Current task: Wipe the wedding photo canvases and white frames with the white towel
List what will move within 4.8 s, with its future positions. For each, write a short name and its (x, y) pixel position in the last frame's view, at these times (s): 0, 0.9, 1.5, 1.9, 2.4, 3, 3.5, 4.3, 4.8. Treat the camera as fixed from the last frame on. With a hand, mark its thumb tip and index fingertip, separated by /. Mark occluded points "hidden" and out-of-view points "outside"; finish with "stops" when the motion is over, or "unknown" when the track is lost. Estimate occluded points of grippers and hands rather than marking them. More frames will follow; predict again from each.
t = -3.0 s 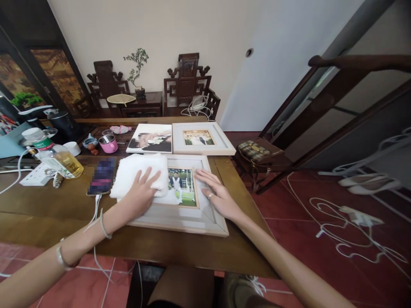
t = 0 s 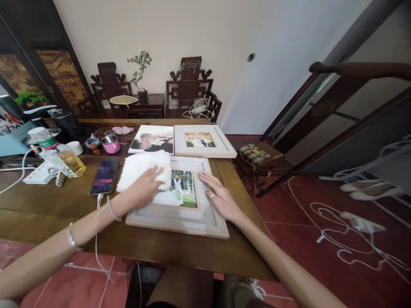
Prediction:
white towel: (145, 173) (156, 167) (175, 207) (158, 203) (159, 177) (163, 162) (138, 175) (147, 161) (153, 204)
left hand: (155, 190)/(160, 188) (165, 184)/(170, 182) (189, 235)/(191, 232) (168, 231)/(172, 230) (174, 191)/(178, 190) (166, 173)/(177, 174) (141, 190)/(152, 190) (155, 176)/(161, 174) (164, 225)/(169, 227)

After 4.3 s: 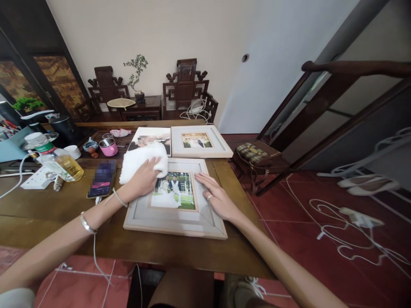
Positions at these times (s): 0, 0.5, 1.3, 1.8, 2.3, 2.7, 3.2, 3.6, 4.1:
white towel: (145, 163) (151, 206) (168, 207) (168, 181) (171, 185) (181, 186) (139, 194) (142, 191) (140, 164)
left hand: (153, 178)/(159, 176) (162, 227)/(167, 228) (183, 232)/(186, 224) (178, 200)/(181, 198) (186, 204)/(188, 199) (197, 206)/(195, 200) (155, 211)/(159, 206) (154, 211)/(158, 206) (153, 176)/(156, 174)
right hand: (206, 192)/(193, 177) (205, 192)/(192, 177) (201, 186)/(192, 177) (200, 187)/(192, 176) (203, 184)/(196, 174) (208, 179)/(202, 169) (204, 186)/(198, 170) (200, 187)/(189, 176) (199, 187)/(188, 175)

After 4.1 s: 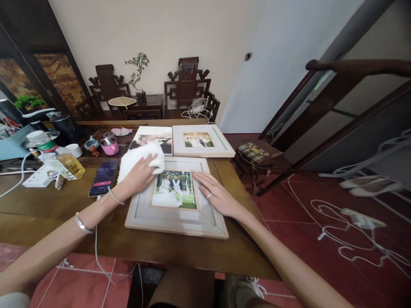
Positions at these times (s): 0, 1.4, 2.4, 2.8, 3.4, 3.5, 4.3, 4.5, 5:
white towel: (141, 163) (142, 202) (140, 187) (140, 173) (147, 180) (146, 165) (141, 183) (145, 166) (138, 215)
left hand: (154, 175)/(157, 173) (156, 221)/(159, 222) (154, 203)/(157, 202) (155, 186)/(156, 186) (160, 196)/(163, 194) (159, 179)/(161, 178) (153, 202)/(156, 199) (153, 181)/(156, 179) (147, 238)/(150, 232)

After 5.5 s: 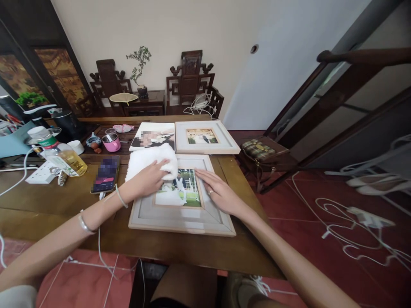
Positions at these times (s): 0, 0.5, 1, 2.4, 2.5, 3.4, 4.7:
white towel: (152, 164) (179, 160) (141, 163) (160, 206) (147, 205) (148, 204) (165, 172)
left hand: (163, 178)/(169, 177) (192, 169)/(191, 173) (150, 175)/(153, 175) (170, 234)/(176, 226) (158, 231)/(163, 224) (154, 230)/(164, 221) (174, 191)/(182, 186)

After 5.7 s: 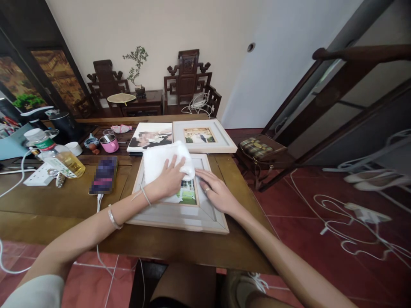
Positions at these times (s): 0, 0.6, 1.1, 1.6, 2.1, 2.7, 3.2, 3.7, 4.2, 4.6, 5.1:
white towel: (167, 164) (171, 185) (179, 191) (166, 181) (169, 160) (131, 185) (139, 171) (138, 204) (139, 167) (131, 219) (180, 208)
left hand: (176, 180)/(185, 174) (185, 205)/(191, 199) (193, 216)/(196, 212) (174, 195)/(183, 190) (173, 172)/(184, 175) (134, 202)/(148, 204) (141, 186)/(154, 181) (147, 234)/(156, 225) (147, 180)/(155, 175) (148, 241)/(153, 237) (197, 233)/(197, 225)
right hand: (202, 182)/(190, 172) (202, 178)/(192, 167) (203, 175)/(197, 163) (199, 183)/(188, 174) (207, 189)/(189, 173) (207, 186)/(192, 171) (202, 182)/(194, 171) (196, 181)/(189, 171) (198, 182)/(191, 171) (198, 182)/(190, 170) (203, 183)/(191, 171)

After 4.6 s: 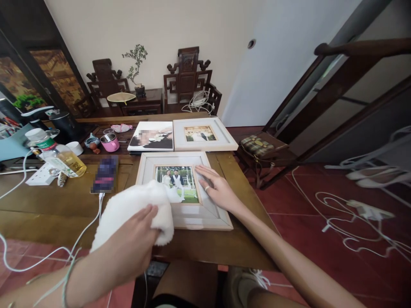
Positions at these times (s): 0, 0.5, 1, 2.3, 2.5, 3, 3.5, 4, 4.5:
white towel: (133, 217) (182, 206) (137, 204) (150, 181) (151, 158) (161, 210) (167, 171) (166, 184) (180, 192)
left hand: (150, 239)/(155, 235) (199, 230)/(199, 223) (148, 228)/(154, 227) (156, 198)/(164, 194) (158, 171)/(165, 167) (170, 238)/(179, 233) (174, 190)/(183, 187) (180, 205)/(183, 198) (195, 219)/(198, 211)

